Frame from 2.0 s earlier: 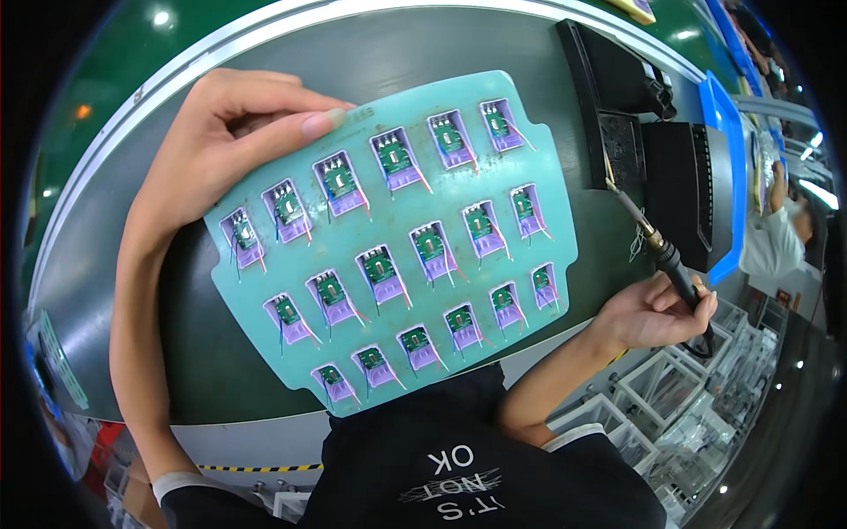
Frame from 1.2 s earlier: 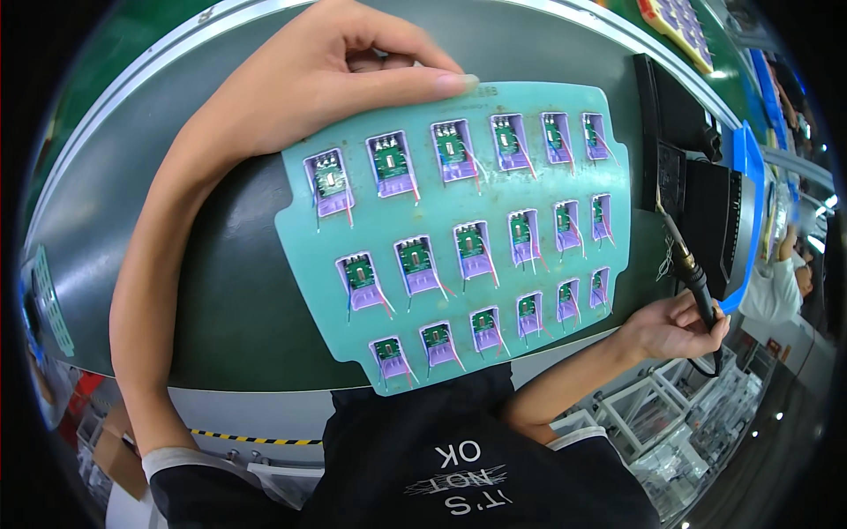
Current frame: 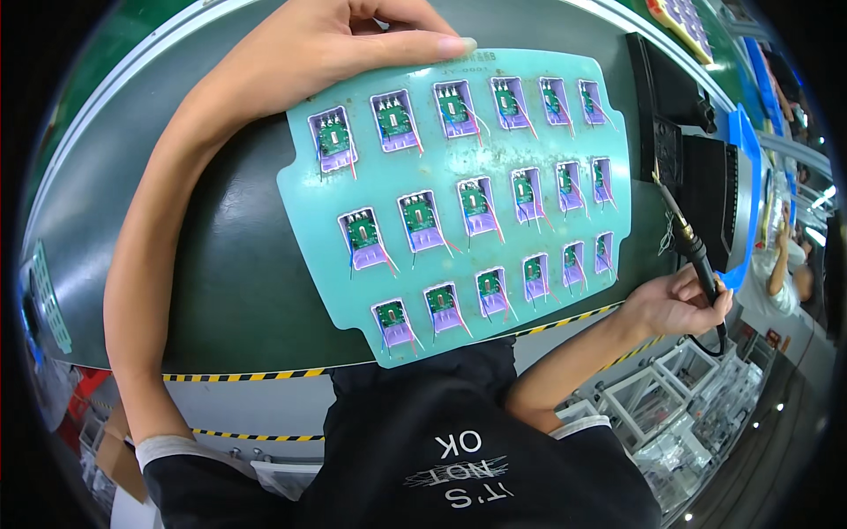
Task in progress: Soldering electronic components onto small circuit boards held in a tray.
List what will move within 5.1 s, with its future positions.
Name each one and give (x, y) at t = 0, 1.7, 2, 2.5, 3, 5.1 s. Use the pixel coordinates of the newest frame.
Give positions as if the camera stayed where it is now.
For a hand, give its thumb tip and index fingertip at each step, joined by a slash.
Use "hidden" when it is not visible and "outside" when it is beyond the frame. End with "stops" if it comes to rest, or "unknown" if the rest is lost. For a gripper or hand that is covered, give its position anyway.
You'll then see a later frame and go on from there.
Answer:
mint green slotted cover plate: (463, 198) (457, 196) (472, 193) (476, 185) (467, 185) (467, 183)
yellow tray of purple circuit modules: (470, 208) (456, 202) (471, 200) (478, 193) (464, 193) (468, 190)
left hand: (451, 47)/(457, 44) (435, 50)/(443, 50) (431, 50)/(433, 54) (419, 46)/(426, 54) (406, 48)/(416, 52) (405, 45)/(417, 51)

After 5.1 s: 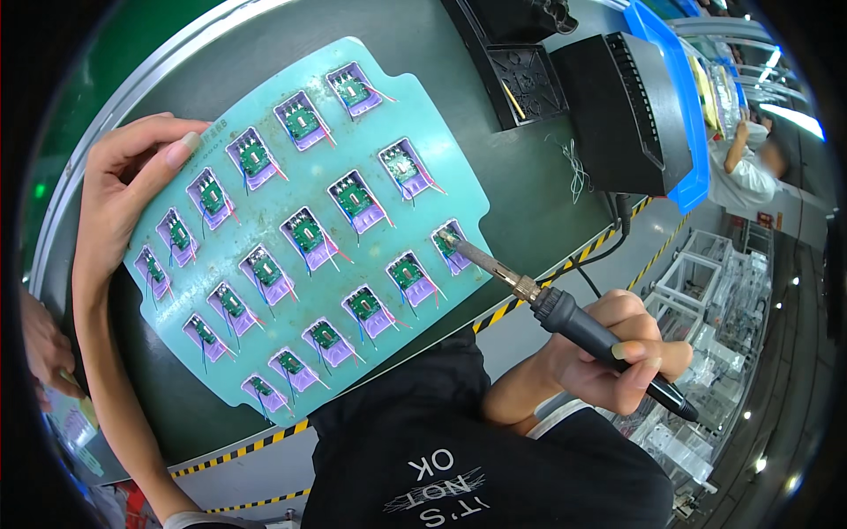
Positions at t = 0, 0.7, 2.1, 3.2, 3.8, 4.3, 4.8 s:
mint green slotted cover plate: (304, 231) (304, 235) (254, 266) (295, 261) (297, 253) stops
yellow tray of purple circuit modules: (308, 238) (303, 242) (260, 273) (299, 275) (305, 265) stops
black soldering iron: hidden (644, 235) (600, 184) (606, 190) (609, 186) (606, 182) (602, 182)
left hand: (186, 148)/(207, 139) (188, 153)/(205, 139) (88, 330)/(108, 292) (103, 320)/(163, 305) (141, 321)/(181, 323) (149, 322)/(183, 310) (140, 307)/(182, 289)

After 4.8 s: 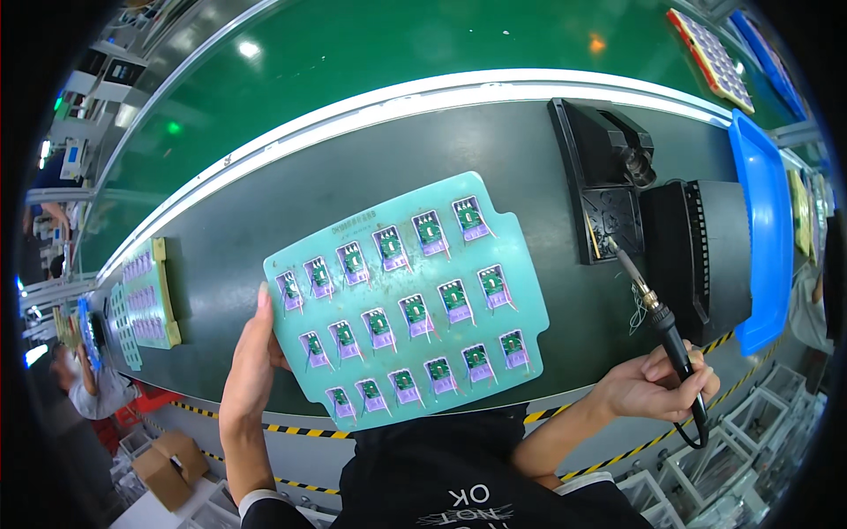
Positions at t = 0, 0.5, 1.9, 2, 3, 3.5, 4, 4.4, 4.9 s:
mint green slotted cover plate: (404, 307) (408, 319) (397, 316) (396, 317) (356, 332) (391, 312) (376, 231) (350, 17) outside
yellow tray of purple circuit modules: (408, 315) (411, 331) (410, 325) (410, 325) (412, 330) (404, 319) (371, 225) (346, 38) (389, 16)
black soldering iron: (663, 320) (670, 325) (662, 318) (663, 320) (753, 260) (611, 149) (715, 226) (722, 222) (712, 227)
left hand: (266, 295)/(301, 294) (268, 316)/(301, 298) (284, 317)/(321, 326) (285, 317)/(322, 323) (296, 326)/(329, 324) (285, 314)/(321, 314) (238, 244)/(280, 222) (270, 78)/(294, 61) (330, 58)/(359, 67)
right hand: (710, 375)/(687, 366) (715, 377)/(695, 368) (711, 374)/(693, 364) (710, 375)/(692, 365) (806, 385)/(781, 360) (721, 224)/(722, 192) (752, 275)/(758, 264) (729, 236)/(743, 230) (701, 223)/(729, 238)

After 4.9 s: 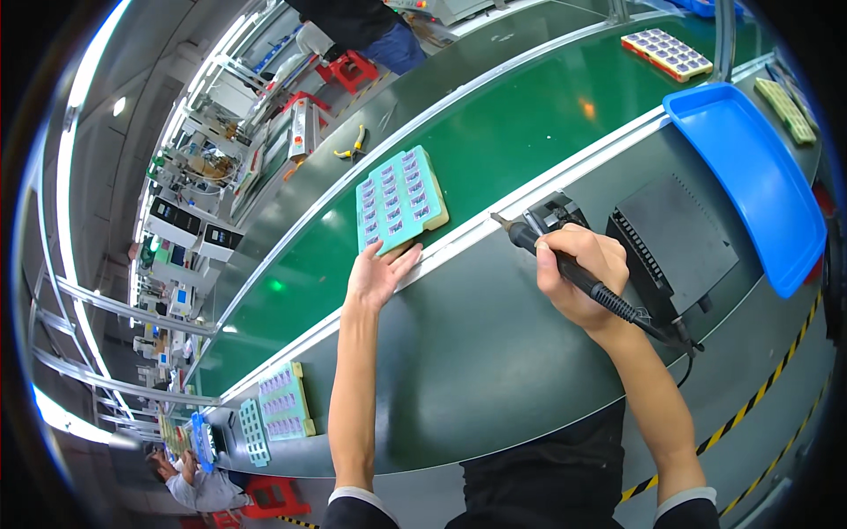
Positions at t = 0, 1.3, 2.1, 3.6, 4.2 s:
mint green slotted cover plate: (397, 201) (237, 395) (257, 423) (260, 403) (260, 403)
black soldering iron: (540, 245) (546, 235) (565, 222) (577, 193) (450, 253)
green-covered tray of circuit modules: (285, 402) (285, 402) (285, 402) (398, 347) (454, 350)
left hand: (382, 241)/(402, 239) (219, 433)/(222, 420) (248, 442)/(247, 450) (406, 338)/(370, 293) (453, 432)/(459, 411)
right hand: (539, 247)/(551, 242) (607, 258)/(598, 239) (605, 223)/(594, 212) (637, 229)/(620, 223) (453, 265)/(451, 248)

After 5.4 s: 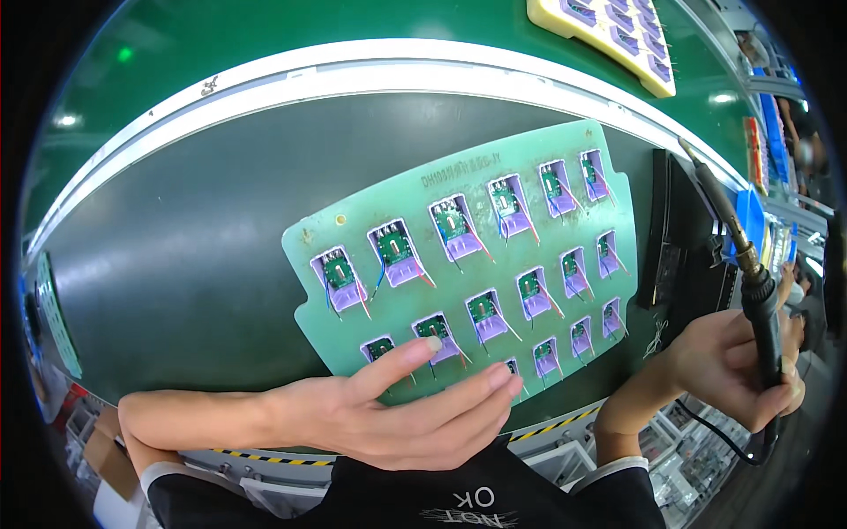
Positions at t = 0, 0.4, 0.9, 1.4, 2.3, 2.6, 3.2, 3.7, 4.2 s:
black soldering iron: (758, 291) (770, 252) (749, 270) (750, 274) (734, 276) (733, 280) (729, 280) (732, 285) (736, 289)
green-covered tray of circuit modules: (483, 271) (487, 272) (490, 248) (479, 245) (455, 244) (454, 243) (450, 240) stops
left hand: (455, 426)/(485, 401) (462, 408)/(492, 381) (466, 388)/(494, 380) (454, 402)/(489, 400) (442, 419)/(462, 410) (444, 417)/(464, 409) (440, 416)/(464, 408) (447, 414)/(475, 405) (445, 417)/(472, 410)
right hand: (787, 394)/(781, 357) (802, 352)/(791, 319) (781, 370)/(775, 338) (781, 377)/(777, 348) (762, 403)/(769, 354) (758, 411)/(767, 360) (755, 407)/(767, 363) (762, 399)/(762, 365) (762, 409)/(765, 372)

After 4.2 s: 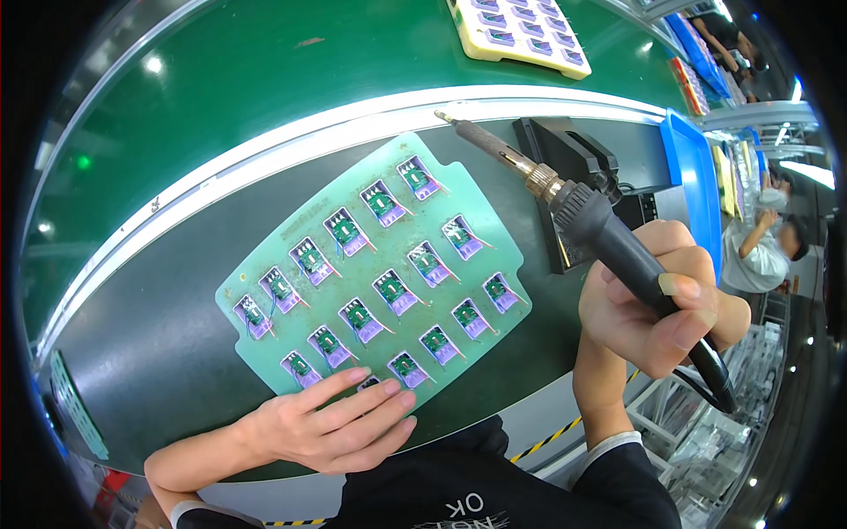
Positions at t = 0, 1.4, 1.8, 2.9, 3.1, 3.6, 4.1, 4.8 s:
black soldering iron: (582, 212) (610, 271) (644, 248) (355, 282) (373, 312) (306, 383) (405, 165) (405, 175)
green-covered tray of circuit modules: (376, 282) (334, 267) (350, 264) (330, 323) (322, 328) (316, 341) (303, 347) (307, 326)
left hand: (387, 433)/(403, 420) (213, 297)/(226, 261) (235, 314)/(222, 268) (286, 422)/(257, 401) (270, 417)/(243, 394) (268, 420)/(240, 383) stops
right hand: (702, 327)/(682, 282) (602, 218)/(630, 241) (647, 225)/(654, 232) (520, 284)/(449, 247) (493, 388)/(449, 323) (428, 474)/(377, 393) (525, 144)/(472, 158) (547, 206)/(506, 159)

